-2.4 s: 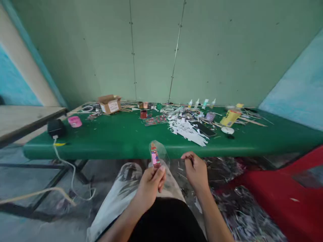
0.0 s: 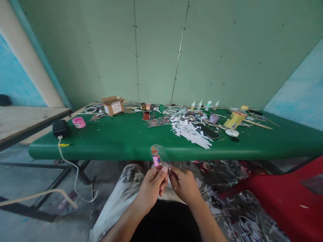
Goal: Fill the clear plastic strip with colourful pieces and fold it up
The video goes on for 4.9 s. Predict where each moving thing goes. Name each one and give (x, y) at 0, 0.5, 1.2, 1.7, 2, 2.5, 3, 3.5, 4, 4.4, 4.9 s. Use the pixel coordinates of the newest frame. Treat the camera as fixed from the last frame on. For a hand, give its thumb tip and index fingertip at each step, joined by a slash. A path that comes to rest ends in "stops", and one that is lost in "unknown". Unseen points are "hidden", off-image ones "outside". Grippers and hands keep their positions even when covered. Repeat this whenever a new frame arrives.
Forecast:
clear plastic strip with colourful pieces: (158, 161) (160, 161) (180, 179) (174, 166) (164, 174) (166, 171) stops
small dark red craft knife: (170, 172) (173, 177) (198, 176) (194, 163) (179, 171) (176, 174) (175, 173) (206, 161) (175, 177) stops
left hand: (169, 166)/(165, 181) (170, 167)/(163, 181) (187, 195)/(177, 206) (178, 178)/(179, 182) (174, 173)/(172, 174) (169, 168)/(170, 179) (170, 168)/(171, 178) (173, 171)/(175, 179) (170, 168)/(170, 182) stops
right hand: (172, 174)/(168, 180) (172, 170)/(167, 174) (198, 156)/(199, 162) (182, 157)/(186, 170) (169, 167)/(174, 177) (173, 171)/(166, 172) (173, 171)/(168, 176) (198, 161)/(193, 164) (174, 176)/(170, 182) (173, 174)/(167, 178) (168, 173)/(163, 178)

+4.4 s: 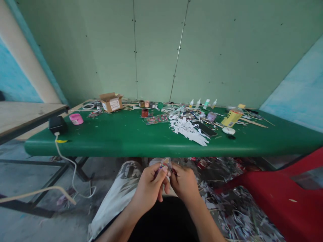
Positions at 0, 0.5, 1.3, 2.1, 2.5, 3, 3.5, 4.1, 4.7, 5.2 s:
clear plastic strip with colourful pieces: (166, 167) (164, 167) (164, 166) (160, 192) (157, 197) (156, 203) (155, 206) (156, 209) (152, 207) (153, 207)
left hand: (169, 164)/(169, 176) (168, 165)/(168, 178) (166, 164)/(167, 177) (163, 164)/(162, 178) (162, 165)/(158, 180) (163, 168)/(157, 183) (162, 169)/(157, 185) (161, 172)/(155, 189) (160, 169)/(156, 185) (161, 170)/(157, 185)
right hand: (171, 170)/(165, 174) (166, 168)/(161, 173) (168, 166)/(166, 167) (168, 168)/(174, 181) (170, 169)/(171, 182) (170, 171)/(171, 189) (167, 173)/(168, 192) (166, 176)/(169, 193) (166, 173)/(169, 191) (165, 172)/(171, 191)

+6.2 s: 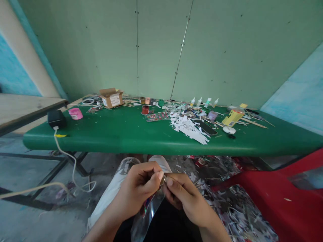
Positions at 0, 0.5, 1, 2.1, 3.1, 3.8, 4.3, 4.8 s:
clear plastic strip with colourful pieces: (149, 208) (149, 208) (149, 208) (150, 211) (152, 209) (157, 193) (163, 159) (149, 161)
small dark red craft knife: hidden hidden hidden hidden hidden (179, 167) (187, 162) (170, 172)
left hand: (163, 170)/(155, 188) (164, 171)/(157, 189) (162, 168)/(156, 185) (161, 169)/(155, 188) (159, 169)/(154, 187) (168, 174)/(171, 179) (165, 175)/(160, 164) (155, 160)/(155, 184)
right hand: (167, 176)/(172, 201) (168, 180)/(174, 201) (165, 180)/(173, 202) (163, 182)/(167, 199) (163, 179)/(165, 195) (171, 164)/(172, 179) (179, 158)/(178, 171) (173, 173)/(160, 171)

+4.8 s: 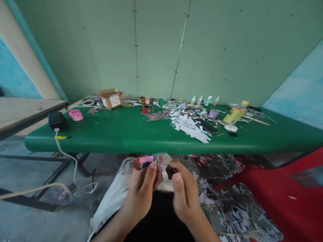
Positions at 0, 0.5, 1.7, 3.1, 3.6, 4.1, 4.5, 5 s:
clear plastic strip with colourful pieces: (149, 161) (149, 163) (148, 160) (157, 198) (155, 199) (154, 201) (153, 202) (157, 195)
small dark red craft knife: (171, 172) (164, 173) (169, 174) (173, 170) hidden hidden hidden hidden
left hand: (156, 160)/(156, 184) (161, 165)/(155, 184) (154, 159)/(155, 174) (163, 160)/(158, 177) (162, 162)/(159, 177) (165, 164)/(161, 181) (166, 166)/(157, 182) (163, 162)/(159, 178)
right hand: (173, 174)/(160, 171) (163, 176)/(153, 169) (165, 175)/(157, 168) (168, 171)/(169, 185) (164, 171)/(167, 188) (164, 175)/(170, 192) (162, 180)/(172, 195) (169, 165)/(168, 180)

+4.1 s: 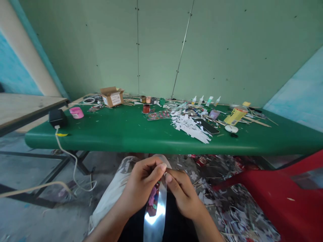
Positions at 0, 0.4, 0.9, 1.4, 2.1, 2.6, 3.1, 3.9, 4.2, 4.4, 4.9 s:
clear plastic strip with colourful pieces: (154, 200) (154, 200) (157, 193) (167, 177) (160, 184) (159, 175) (162, 194) (160, 208) stops
small dark red craft knife: hidden hidden hidden (184, 166) (247, 155) (215, 166) (182, 179) hidden hidden hidden hidden
left hand: (166, 163)/(162, 179) (167, 165)/(158, 181) (164, 161)/(160, 177) (175, 165)/(171, 173) (169, 167)/(165, 175) (165, 160)/(163, 173) (163, 165)/(160, 180) (162, 165)/(155, 184) (162, 166)/(155, 186) (163, 167)/(156, 186) (166, 169)/(159, 189)
right hand: (165, 174)/(171, 191) (163, 179)/(172, 194) (170, 164)/(168, 179) (171, 160)/(173, 167) (229, 146)/(232, 151) unknown

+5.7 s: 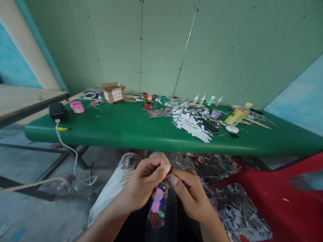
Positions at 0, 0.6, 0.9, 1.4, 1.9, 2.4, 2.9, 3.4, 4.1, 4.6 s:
clear plastic strip with colourful pieces: (160, 202) (164, 168) (158, 158) (158, 157) (159, 163) (159, 163) (159, 167) (159, 169) (168, 173) (164, 168)
small dark red craft knife: hidden (186, 161) (178, 162) (172, 162) (168, 163) (166, 164) (165, 165) (165, 164) (176, 157) (171, 164)
left hand: (172, 163)/(159, 181) (179, 171)/(173, 170) (174, 161)/(169, 165) (168, 159)/(167, 170) (166, 162)/(168, 171) (162, 157)/(163, 173) (165, 158)/(164, 176) (163, 158)/(164, 177) (171, 161)/(172, 182) (169, 160)/(169, 177)
right hand: (170, 176)/(179, 192) (175, 159)/(176, 174) (178, 163)/(172, 168) (172, 163)/(166, 169) (168, 166)/(163, 175) (166, 167)/(157, 164) (165, 169)/(155, 163) (165, 169)/(160, 151) (176, 160)/(175, 146) (173, 167)/(165, 171)

